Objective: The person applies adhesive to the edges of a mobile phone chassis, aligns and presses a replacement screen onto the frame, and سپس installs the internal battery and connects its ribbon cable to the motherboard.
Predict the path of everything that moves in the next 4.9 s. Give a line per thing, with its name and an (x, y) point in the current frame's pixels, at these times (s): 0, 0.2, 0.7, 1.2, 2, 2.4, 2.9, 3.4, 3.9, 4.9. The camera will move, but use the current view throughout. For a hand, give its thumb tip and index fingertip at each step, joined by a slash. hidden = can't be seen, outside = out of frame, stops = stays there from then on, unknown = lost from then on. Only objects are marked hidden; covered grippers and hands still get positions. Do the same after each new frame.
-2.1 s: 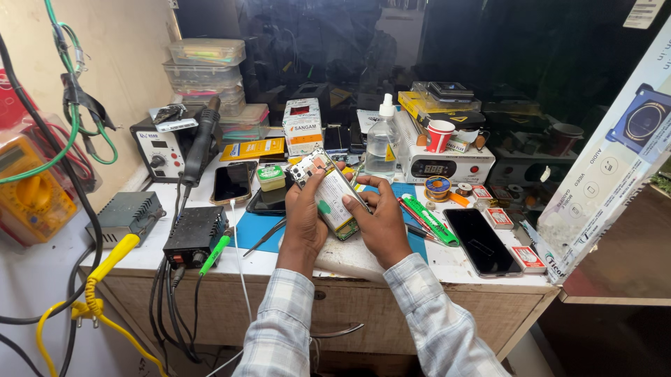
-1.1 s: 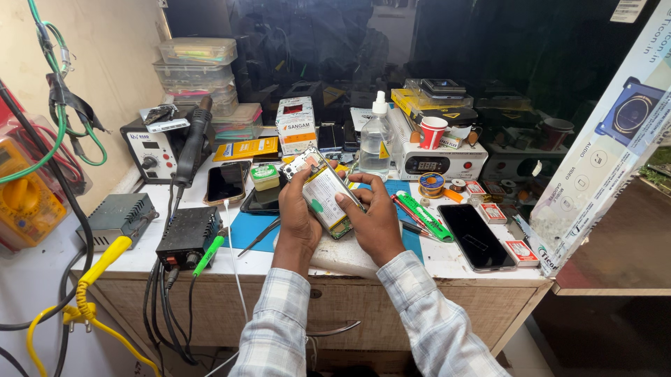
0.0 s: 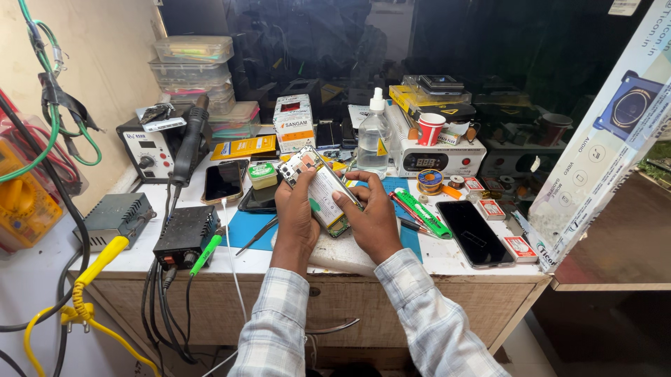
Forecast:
opened smartphone with exposed battery and new screen: (321, 191) (320, 191) (320, 191) (320, 191) (320, 191) (320, 193) (327, 182) (309, 186) (316, 176) (344, 182)
left hand: (309, 170)/(314, 163) (311, 170)/(315, 163) (310, 171)/(313, 162) (308, 169)/(314, 162) (306, 170)/(308, 162) (308, 171)/(309, 163) (294, 160)/(323, 150) (308, 178)/(329, 159) (298, 162)/(314, 154) (357, 191)/(344, 158)
right hand: (335, 195)/(347, 178) (334, 196)/(347, 177) (334, 196)/(347, 178) (334, 196)/(346, 178) (333, 195)/(347, 177) (333, 196)/(346, 177) (344, 186)/(356, 170) (344, 177)/(353, 169) (345, 172)/(340, 162) (360, 175)/(356, 159)

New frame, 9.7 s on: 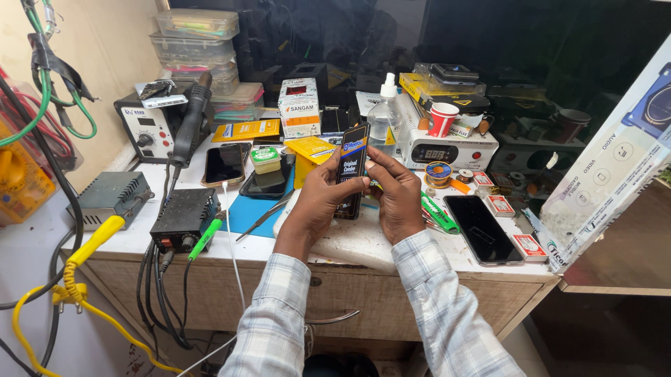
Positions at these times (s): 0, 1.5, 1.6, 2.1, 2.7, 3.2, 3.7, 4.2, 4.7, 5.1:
opened smartphone with exposed battery and new screen: (351, 171) (352, 170) (352, 171) (334, 162) (346, 165) (353, 162) (353, 160) (353, 161) (350, 163) (348, 164)
left hand: (367, 183)/(355, 149) (367, 183)/(358, 149) (367, 184)/(357, 150) (359, 172)/(307, 134) (362, 183)/(312, 128) (374, 186)/(317, 131) (293, 295)/(299, 290) (305, 322)/(311, 313) (315, 336)/(318, 324) (332, 335)/(335, 320)
right hand: (371, 166)/(368, 150) (371, 166)/(368, 150) (371, 166)/(368, 150) (367, 158)/(359, 152) (349, 169)/(345, 166) (357, 166)/(353, 161) (360, 163)/(357, 159) (358, 164)/(356, 162) stops

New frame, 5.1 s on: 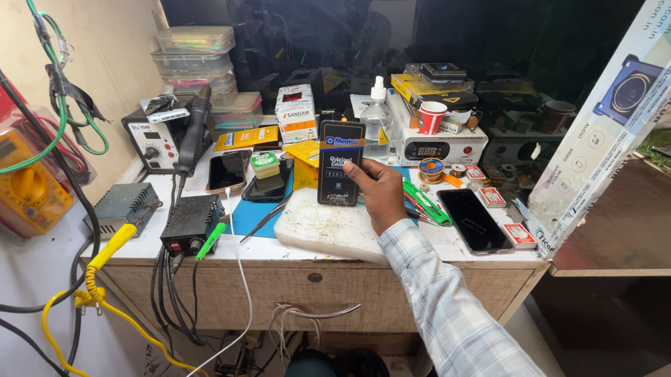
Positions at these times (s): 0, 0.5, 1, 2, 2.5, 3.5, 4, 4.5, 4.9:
opened smartphone with exposed battery and new screen: (341, 164) (340, 165) (339, 165) (345, 162) (344, 164) (325, 166) (301, 178) (310, 173) (344, 181)
left hand: (331, 323)/(334, 309) (374, 316)/(379, 297) (452, 322)/(469, 297) (322, 148)/(333, 153) (329, 159)/(334, 157) (320, 159)/(319, 146) (295, 164)/(310, 160) (304, 164)/(320, 145) (254, 169)/(277, 145)
right hand: (346, 167)/(345, 162) (345, 168)/(344, 163) (351, 166)/(349, 163) (350, 164)/(347, 160) (349, 166)/(347, 161) (335, 172)/(332, 168) (362, 156)/(344, 155) (336, 168)/(332, 177) (361, 176)/(359, 180)

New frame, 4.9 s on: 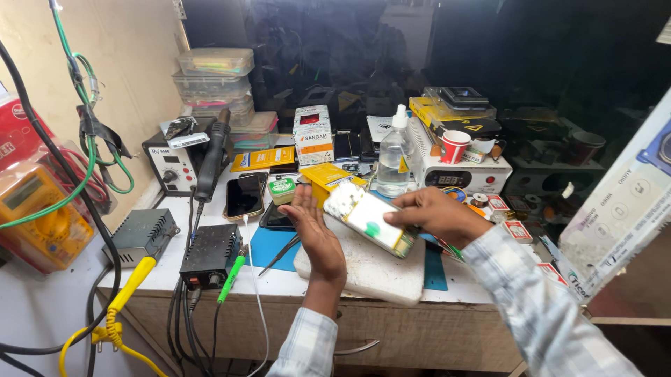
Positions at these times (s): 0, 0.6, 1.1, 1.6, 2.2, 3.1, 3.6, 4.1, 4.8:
opened smartphone with exposed battery and new screen: (369, 219) (368, 248) (369, 257) (372, 252) stops
small black plastic speaker cover: hidden hidden hidden hidden hidden (411, 209) (407, 247) stops
left hand: (279, 210)/(301, 179) (384, 292)/(326, 221) (383, 276)/(362, 235) (386, 271)/(368, 241) (382, 269)/(364, 240) (386, 270)/(366, 239) stops
right hand: (387, 217)/(383, 217) (377, 244)/(378, 232) (382, 253)/(382, 228) (399, 205)/(399, 199) (357, 206)/(366, 198) (407, 201)/(393, 184) (407, 250)/(404, 229) stops

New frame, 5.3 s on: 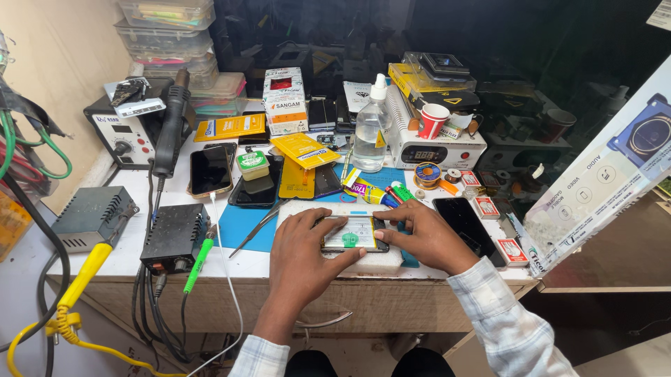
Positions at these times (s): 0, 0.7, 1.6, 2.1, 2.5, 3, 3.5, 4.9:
small black plastic speaker cover: (380, 234) (380, 234) (427, 227) (386, 232) (383, 233) (382, 235) (380, 235) (382, 229)
left hand: (364, 254)/(342, 222) (379, 246)/(340, 221) (381, 249)/(340, 222) (374, 252)/(342, 219) (374, 254)/(342, 218) (374, 253)/(341, 220) (381, 245)/(339, 220) (380, 249)/(341, 211)
right hand: (377, 236)/(375, 215) (377, 220)/(376, 215) (430, 255)/(447, 260) (386, 217)/(388, 206) (382, 220)/(384, 211) (373, 229)/(379, 217) (374, 230)/(381, 218) (379, 236)/(377, 212)

